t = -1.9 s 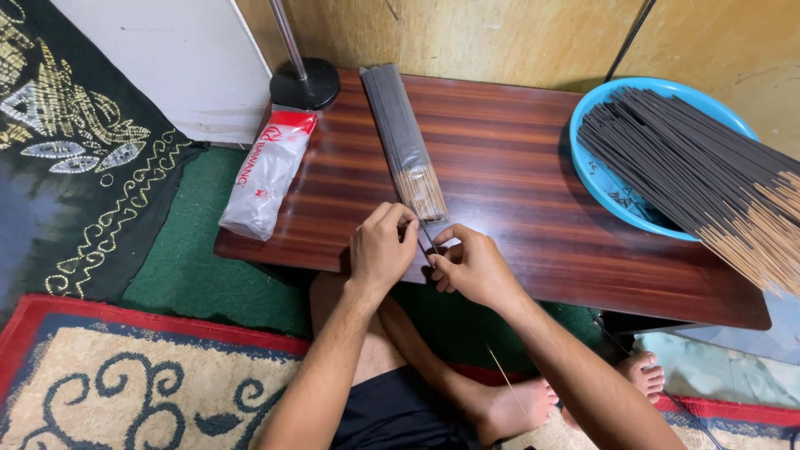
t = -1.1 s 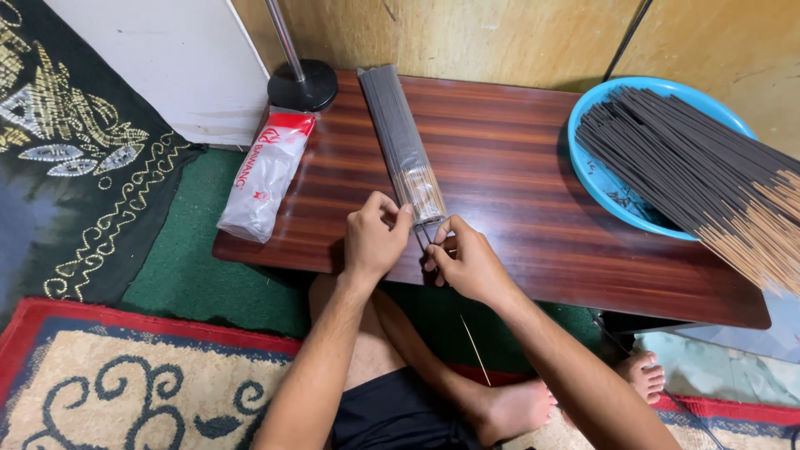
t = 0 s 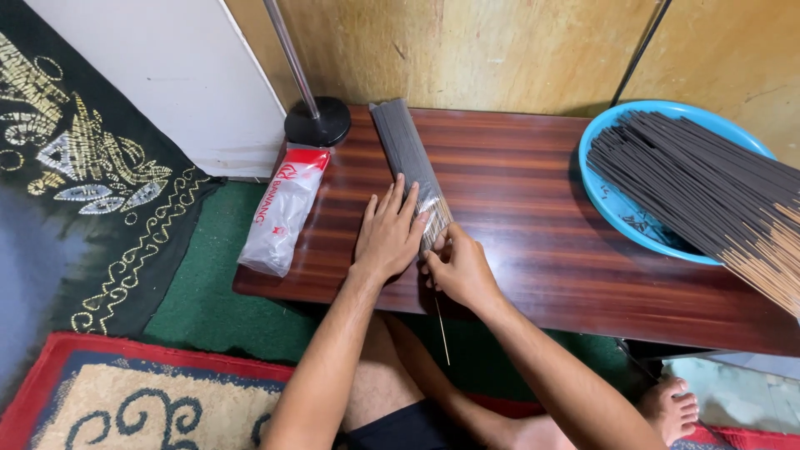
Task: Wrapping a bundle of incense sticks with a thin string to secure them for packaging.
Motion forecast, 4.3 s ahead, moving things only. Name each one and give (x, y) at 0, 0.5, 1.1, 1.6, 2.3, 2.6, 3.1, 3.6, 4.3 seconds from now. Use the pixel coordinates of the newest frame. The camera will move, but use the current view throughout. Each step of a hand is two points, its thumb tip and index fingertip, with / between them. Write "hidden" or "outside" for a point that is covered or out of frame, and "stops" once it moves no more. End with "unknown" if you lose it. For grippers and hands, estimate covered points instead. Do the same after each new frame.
pair of black incense sticks: (432, 278) (434, 258) (432, 241) hidden hidden hidden hidden hidden hidden
left hand: (425, 216)/(415, 186) (424, 216)/(414, 187) (423, 215)/(414, 186) (423, 216)/(414, 187) (425, 217)/(415, 187) (425, 218)/(415, 187) (425, 214)/(414, 190) (427, 214)/(416, 188) (410, 198)/(412, 181)
right hand: (427, 256)/(434, 252) (433, 257)/(441, 251) (432, 255)/(439, 250) (430, 254)/(439, 250) (439, 266)/(445, 253) (442, 260)/(449, 248) stops

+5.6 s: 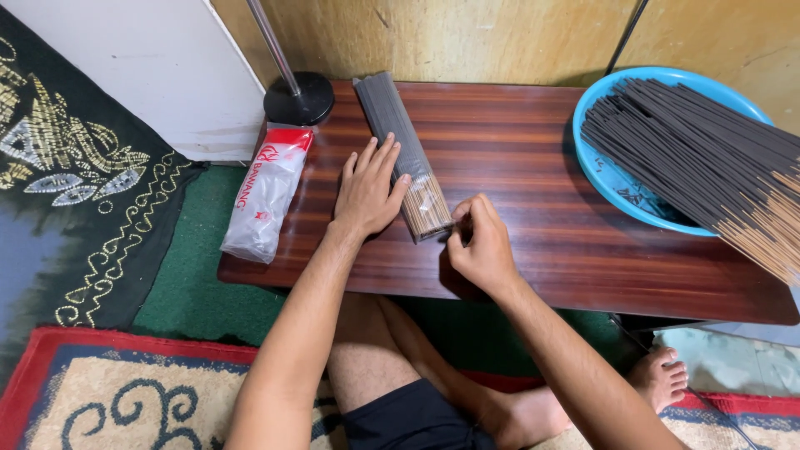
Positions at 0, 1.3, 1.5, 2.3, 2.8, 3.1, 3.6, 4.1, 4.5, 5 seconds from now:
right hand: (453, 232)/(456, 218) (451, 232)/(449, 223) (449, 228)/(448, 220) (440, 247)/(450, 235) (442, 244)/(451, 231) (437, 251)/(445, 237) (423, 264)/(423, 241) (426, 263)/(433, 240) (428, 258)/(443, 238) (521, 217)/(530, 193)

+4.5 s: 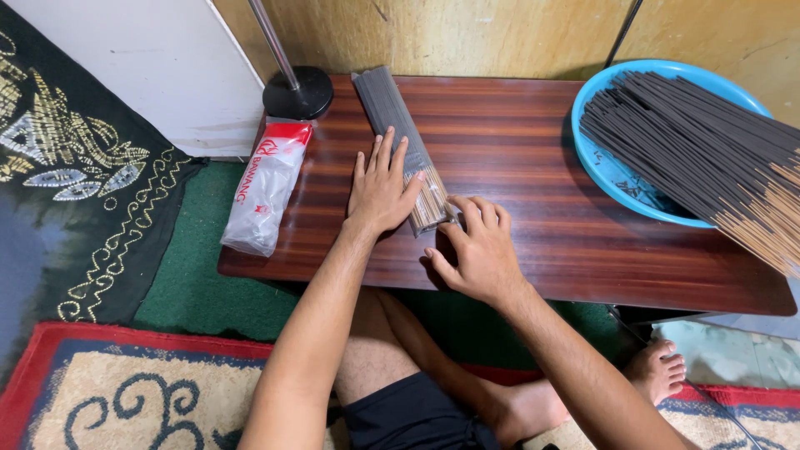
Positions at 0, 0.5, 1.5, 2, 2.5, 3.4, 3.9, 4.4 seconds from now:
pair of black incense sticks: hidden hidden hidden (695, 189) (475, 227) (502, 303) (500, 306) (496, 308)
right hand: (428, 249)/(443, 229) (521, 208)/(530, 185) (695, 191)/(710, 193) (689, 183)/(691, 184) (489, 240)/(492, 230) (456, 265)/(462, 268) stops

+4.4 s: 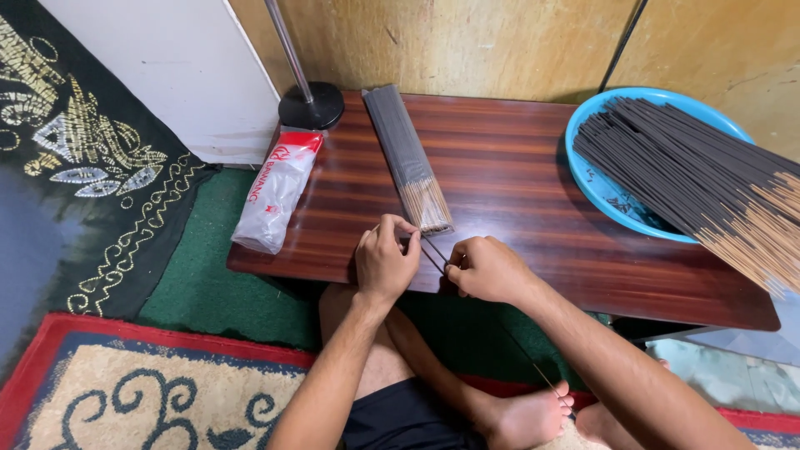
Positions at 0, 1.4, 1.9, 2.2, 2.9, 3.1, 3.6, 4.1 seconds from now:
pair of black incense sticks: (490, 312) (456, 298) (437, 283) (430, 276) (426, 249) (426, 249) (420, 230) (419, 219)
left hand: (418, 236)/(408, 232) (423, 232)/(409, 236) (406, 202)/(395, 170) (391, 193)/(387, 163) (415, 198)/(409, 171) stops
right hand: (452, 273)/(457, 277) (438, 265)/(434, 260) (424, 250)/(425, 247) (419, 240)/(430, 239) (419, 235)/(433, 234) (423, 245)/(438, 243) (419, 242)/(433, 240) (418, 240)/(430, 239)

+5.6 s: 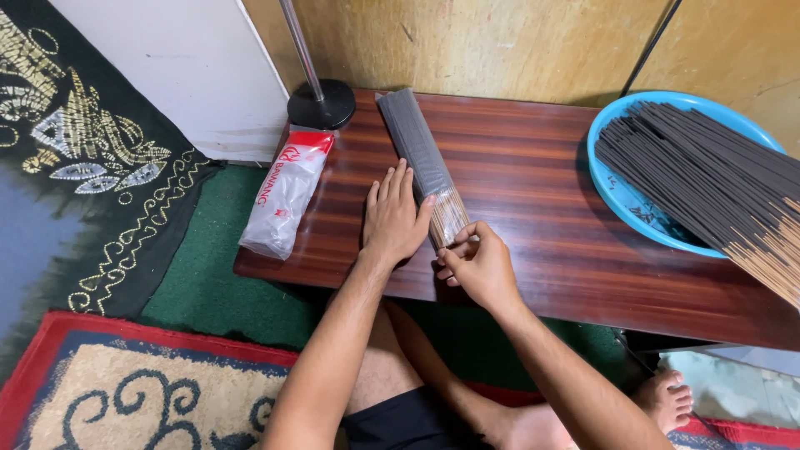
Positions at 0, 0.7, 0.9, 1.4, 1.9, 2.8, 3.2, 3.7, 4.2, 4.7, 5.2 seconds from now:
left hand: (430, 201)/(409, 172) (425, 197)/(410, 172) (431, 198)/(410, 169) (434, 193)/(415, 170) (442, 193)/(417, 164) (407, 184)/(403, 155) (411, 189)/(416, 176) (422, 194)/(424, 163) (426, 197)/(434, 171) (426, 197)/(434, 171) (425, 196)/(425, 166)
right hand: (444, 252)/(458, 242) (458, 242)/(463, 236) (457, 242)/(465, 234) (461, 263)/(461, 246) (461, 258)/(470, 248) (459, 246)/(478, 239) (455, 246)/(477, 209) (464, 256)/(477, 239) (458, 249)/(461, 249) (457, 248)/(466, 248) (464, 246)/(473, 245)

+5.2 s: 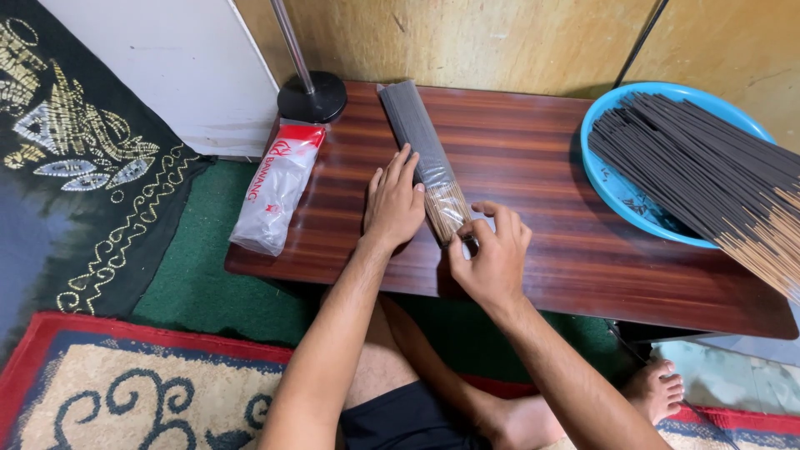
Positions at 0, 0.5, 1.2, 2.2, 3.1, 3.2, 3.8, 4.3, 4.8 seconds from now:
left hand: (417, 189)/(417, 158) (423, 191)/(411, 159) (426, 190)/(412, 160) (428, 191)/(412, 161) (433, 188)/(412, 162) stops
right hand: (456, 238)/(465, 237) (460, 238)/(470, 237) (466, 236)/(477, 235) (473, 228)/(475, 232) (481, 241)/(481, 213) (480, 239)/(480, 216) (482, 237)/(478, 221) stops

